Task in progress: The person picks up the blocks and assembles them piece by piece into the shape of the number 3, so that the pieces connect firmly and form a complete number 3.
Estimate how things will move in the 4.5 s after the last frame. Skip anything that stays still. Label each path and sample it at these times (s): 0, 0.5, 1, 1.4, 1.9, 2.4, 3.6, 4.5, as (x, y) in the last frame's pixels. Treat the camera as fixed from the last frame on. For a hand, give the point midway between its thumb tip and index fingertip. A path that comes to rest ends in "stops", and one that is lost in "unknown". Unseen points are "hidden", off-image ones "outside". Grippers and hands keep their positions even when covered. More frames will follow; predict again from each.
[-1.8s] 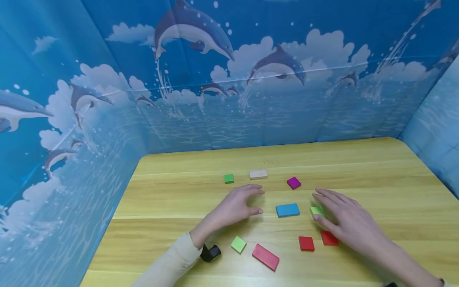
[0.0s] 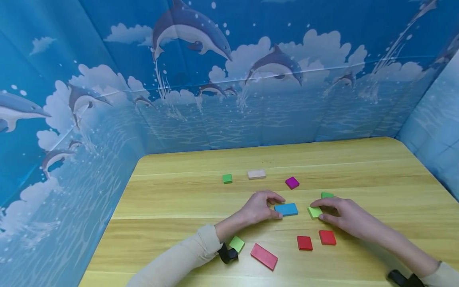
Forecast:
blue rectangular block: (286, 210) (286, 210) (286, 210) (284, 210) (276, 208) (268, 206) (255, 203) (255, 203)
left hand: (291, 209) (292, 210) (292, 211) (290, 211) (282, 209) (273, 208) (260, 206) (261, 205)

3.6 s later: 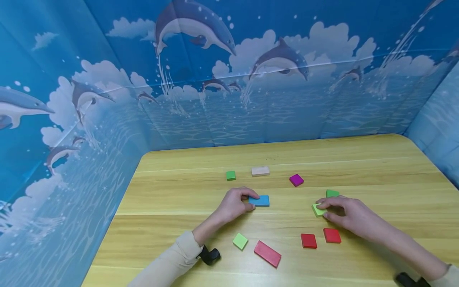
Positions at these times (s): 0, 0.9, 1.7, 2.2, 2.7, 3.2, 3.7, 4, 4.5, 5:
light green square block: (319, 209) (318, 208) (301, 205) (289, 201) (281, 201) (275, 200) stops
right hand: (326, 212) (326, 212) (309, 209) (297, 205) (289, 204) (283, 204) (282, 205) (281, 204) (290, 207) (310, 220)

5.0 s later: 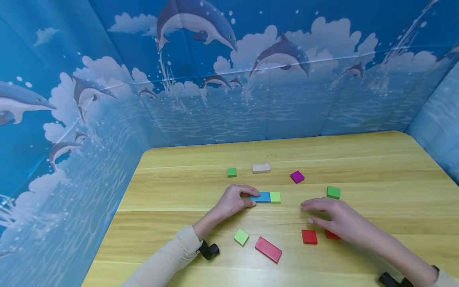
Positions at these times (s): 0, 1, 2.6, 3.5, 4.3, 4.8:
red square block: (332, 234) (332, 233) (297, 206) (280, 190) (274, 185) (275, 185)
right hand: (311, 215) (337, 235) (302, 208) (286, 193) (280, 186) (281, 187)

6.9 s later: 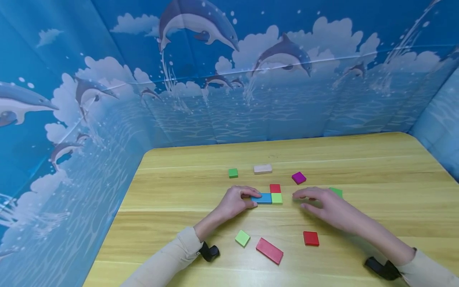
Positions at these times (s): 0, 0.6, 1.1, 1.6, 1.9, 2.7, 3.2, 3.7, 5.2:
green square block: (336, 192) (336, 192) (336, 192) (336, 193) (336, 194) (324, 199) (311, 202) (302, 204) (282, 212)
right hand: (304, 202) (325, 201) (337, 192) (341, 196) (341, 196) (329, 200) (318, 204) (309, 206) (289, 214)

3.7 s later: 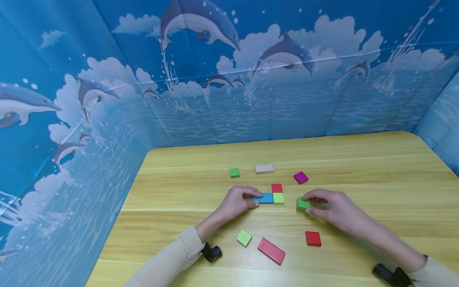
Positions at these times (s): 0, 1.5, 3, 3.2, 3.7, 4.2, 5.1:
green square block: (303, 204) (283, 212) (282, 210) stops
right hand: (311, 206) (291, 214) (291, 211) (291, 210) (290, 209) (290, 209) (299, 210)

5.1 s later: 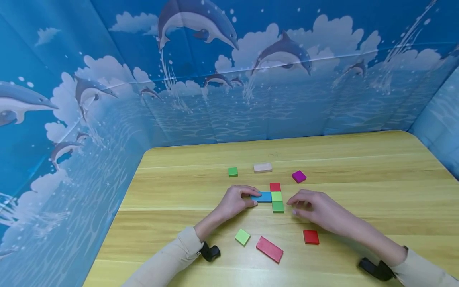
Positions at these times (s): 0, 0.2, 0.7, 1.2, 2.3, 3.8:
red square block: (311, 237) (311, 237) (311, 237) (312, 236) (294, 230) (281, 222)
right hand: (297, 209) (301, 212) (312, 231) (318, 239) (303, 232) (288, 225)

